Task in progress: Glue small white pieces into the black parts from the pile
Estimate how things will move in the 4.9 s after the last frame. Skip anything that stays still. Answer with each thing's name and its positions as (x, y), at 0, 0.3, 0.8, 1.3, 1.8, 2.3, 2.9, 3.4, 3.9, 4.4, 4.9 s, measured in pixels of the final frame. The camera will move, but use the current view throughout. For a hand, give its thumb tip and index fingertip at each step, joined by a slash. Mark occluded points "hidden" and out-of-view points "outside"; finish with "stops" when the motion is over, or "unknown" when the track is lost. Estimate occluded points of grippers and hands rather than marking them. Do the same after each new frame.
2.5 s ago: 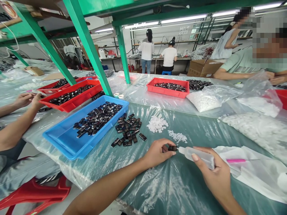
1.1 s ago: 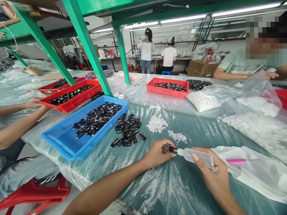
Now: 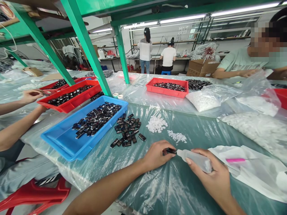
translucent glue bottle: (196, 159) (196, 159) (196, 158) (196, 159) (197, 157) (194, 158) (195, 159) (195, 157) (198, 153) (196, 156) (195, 156)
left hand: (175, 155)/(178, 151) (177, 157)/(176, 152) (179, 160)/(174, 153) (178, 158)/(174, 153) (179, 160)/(176, 153) (178, 160)/(174, 157) (176, 155)/(178, 153) (177, 157)/(176, 153) stops
right hand: (189, 160)/(193, 154) (191, 158)/(195, 153) (190, 159)/(194, 152) (190, 159)/(193, 154) (195, 154)/(195, 150) (190, 158)/(192, 153) (190, 159)/(193, 152) (190, 157)/(193, 152) (198, 149)/(195, 146) (192, 154)/(193, 150) (191, 155)/(193, 150)

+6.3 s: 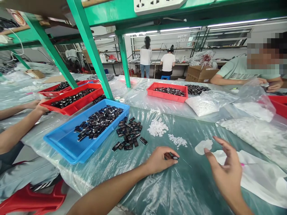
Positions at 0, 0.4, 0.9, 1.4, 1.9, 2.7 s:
small black plastic part: (173, 156) (176, 162) (174, 154) (175, 154) (174, 155) (170, 147)
small white plastic piece: hidden hidden (170, 133) (179, 150) (179, 152) hidden
left hand: (180, 163)/(181, 159) (180, 168)/(182, 164) (178, 160)/(179, 159) (180, 157)/(176, 163) (180, 158)/(174, 164) (176, 149)/(177, 153)
right hand: (207, 150)/(214, 139) (172, 137)/(168, 134) (171, 134)/(170, 132) (184, 156)/(181, 149) (183, 158)/(179, 150) (181, 152)/(178, 145)

